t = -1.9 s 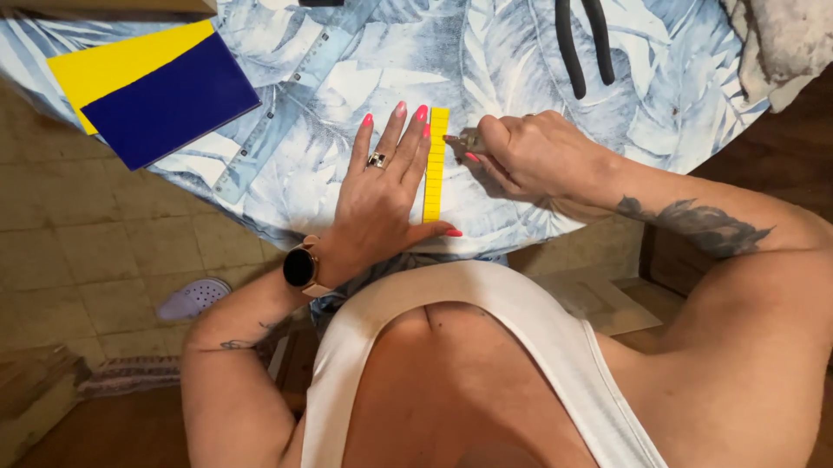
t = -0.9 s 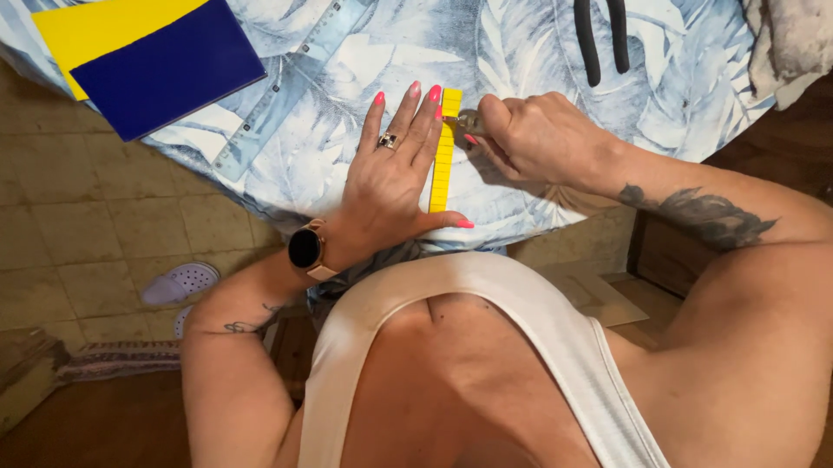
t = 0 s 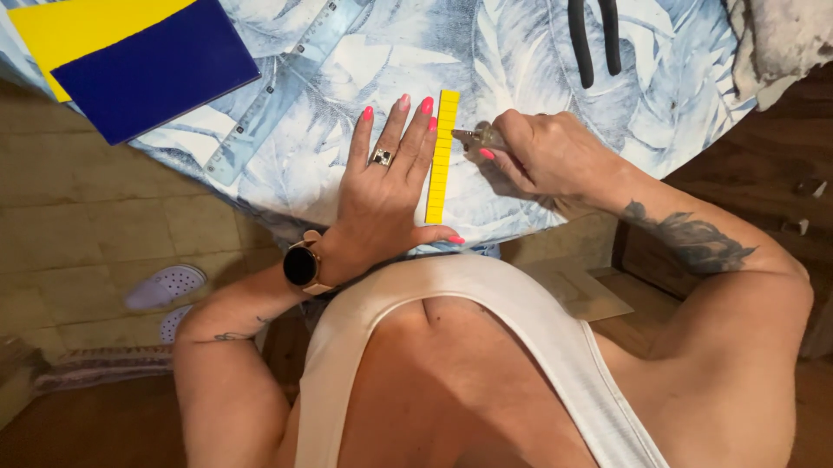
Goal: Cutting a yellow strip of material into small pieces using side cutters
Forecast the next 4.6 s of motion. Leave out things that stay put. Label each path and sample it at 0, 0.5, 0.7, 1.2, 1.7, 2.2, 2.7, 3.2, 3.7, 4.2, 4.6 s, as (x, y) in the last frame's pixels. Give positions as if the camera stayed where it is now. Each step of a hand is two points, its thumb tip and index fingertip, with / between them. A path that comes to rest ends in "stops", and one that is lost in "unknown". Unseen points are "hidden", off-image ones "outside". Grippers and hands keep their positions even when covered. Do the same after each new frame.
right hand: (490, 151)/(514, 139) (488, 151)/(514, 139) (488, 152)/(514, 141) (487, 154)/(511, 142) (478, 155)/(508, 136) (472, 151)/(498, 133) (494, 154)/(510, 140) (493, 159)/(510, 144) (483, 163)/(507, 148) (474, 160)/(498, 144) (493, 159)/(510, 140)

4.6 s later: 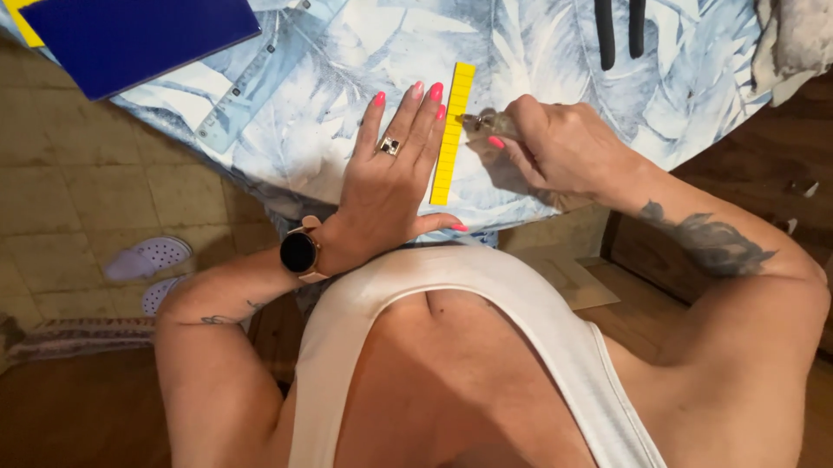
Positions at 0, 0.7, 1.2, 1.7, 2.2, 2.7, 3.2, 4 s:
glass cutter with clear handle: (495, 125) (493, 133) (494, 132) (489, 133) (480, 133) (500, 133) (494, 143) (491, 143)
left hand: (457, 230)/(443, 107) (459, 235)/(443, 110) (456, 241)/(440, 109) (464, 240)/(444, 111) (475, 249)/(444, 114) (457, 239)/(445, 118) (449, 238)/(442, 120) (472, 234)/(442, 118)
right hand: (505, 140)/(524, 120) (505, 150)/(521, 134) (498, 151)/(520, 135) (499, 151)/(520, 132) (488, 151)/(516, 133) (511, 149)/(531, 131) (501, 158)/(522, 144) (497, 163)/(519, 149)

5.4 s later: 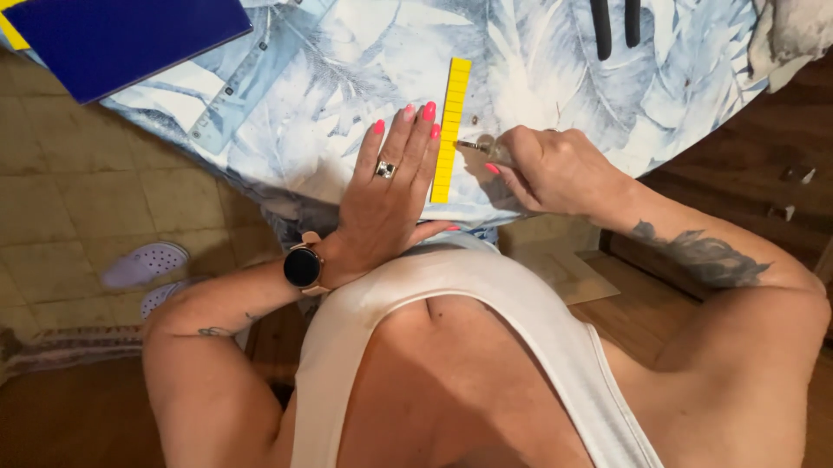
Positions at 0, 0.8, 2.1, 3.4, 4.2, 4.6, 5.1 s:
glass cutter with clear handle: (495, 151) (490, 152) (477, 147) (487, 159) (480, 160) (474, 154) (490, 168)
left hand: (453, 229)/(438, 129) (456, 226)/(437, 127) (450, 226)/(440, 129) (451, 222)/(439, 139) (445, 223)/(440, 142) (454, 205)/(439, 144) (437, 223)/(435, 145)
right hand: (505, 165)/(520, 151) (496, 167)/(514, 151) (482, 165)/(504, 149) (497, 172)/(517, 158) (486, 172)/(507, 158) (477, 170)/(505, 156) (499, 180)/(519, 169)

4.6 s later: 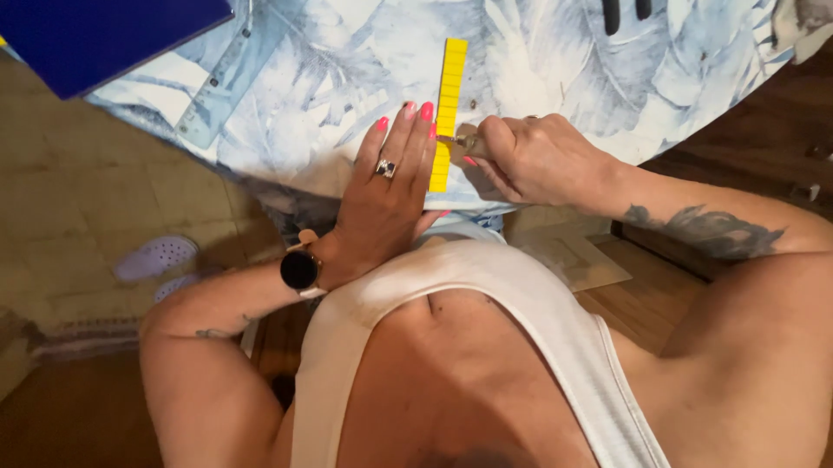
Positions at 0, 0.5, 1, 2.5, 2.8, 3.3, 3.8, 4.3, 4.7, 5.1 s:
glass cutter with clear handle: (471, 142) (489, 155) (487, 157) (470, 157) (491, 160) (486, 164) (483, 167) stops
left hand: (451, 195)/(433, 132) (436, 213)/(428, 133) (437, 216)/(430, 137) (436, 226)/(433, 140) (434, 230)/(426, 145) (437, 230)/(427, 147) stops
right hand: (475, 158)/(504, 143) (498, 168)/(519, 156) (494, 170)/(514, 156) (479, 167)/(501, 155) (503, 174)/(517, 160) (495, 177)/(509, 159) (491, 178)/(510, 164) (491, 178)/(503, 159) (487, 179)/(505, 160) (484, 175)/(506, 163)

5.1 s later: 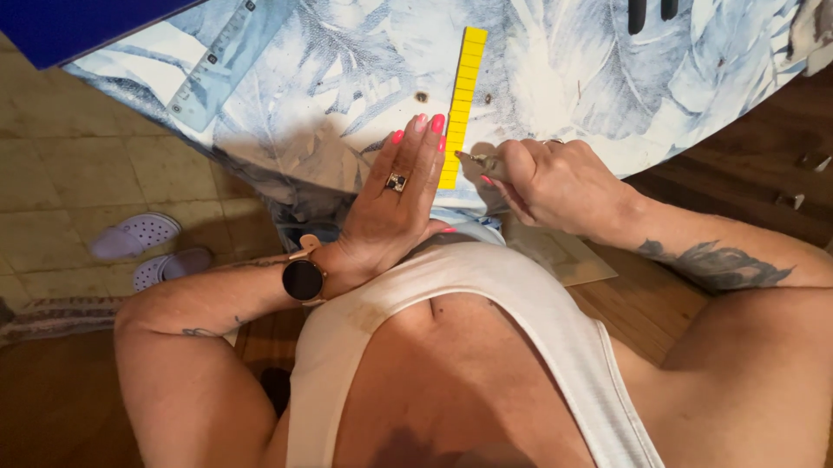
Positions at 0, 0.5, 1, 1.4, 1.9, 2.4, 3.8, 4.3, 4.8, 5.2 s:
glass cutter with clear handle: (491, 165) (480, 164) (500, 172) (496, 175) (492, 176) (482, 175) (495, 183) (494, 185) (494, 184) (486, 184)
right hand: (497, 176)/(520, 164) (488, 175)/(511, 163) (512, 187)/(524, 166) (504, 189)/(519, 171) (500, 188)/(516, 170) (492, 188)/(506, 167) (502, 196)/(507, 172) (499, 197)/(506, 173) (502, 198)/(506, 173) (494, 196)/(512, 183)

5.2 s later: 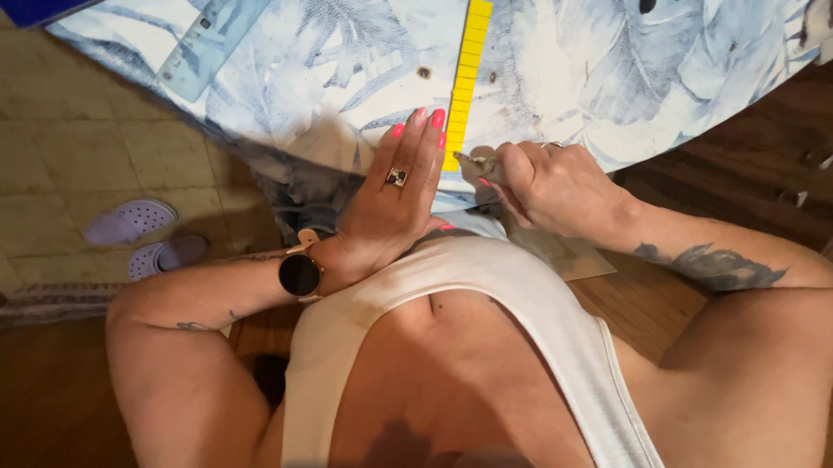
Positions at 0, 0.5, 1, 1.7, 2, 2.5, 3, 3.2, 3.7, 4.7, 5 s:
glass cutter with clear handle: (487, 165) (478, 163) (500, 172) (497, 173) (494, 174) (487, 174) (476, 173) (490, 172) (539, 183) (569, 84) (550, 157)
left hand: (455, 223)/(439, 130) (447, 223)/(440, 135) (444, 230)/(440, 142) (431, 192)/(441, 143) (425, 184)/(441, 142) (436, 194)/(441, 144) (425, 199)/(443, 142) (455, 234)/(441, 126) (436, 156)/(401, 87) (429, 157)/(417, 93) (436, 166)/(408, 96)
right hand: (495, 178)/(514, 164) (483, 175)/(511, 167) (509, 186)/(521, 165) (503, 186)/(519, 169) (498, 186)/(517, 169) (494, 188)/(520, 173) (482, 186)/(509, 174) (499, 181)/(509, 175) (561, 197)/(577, 173) (575, 103)/(600, 87) (562, 169)/(579, 150)

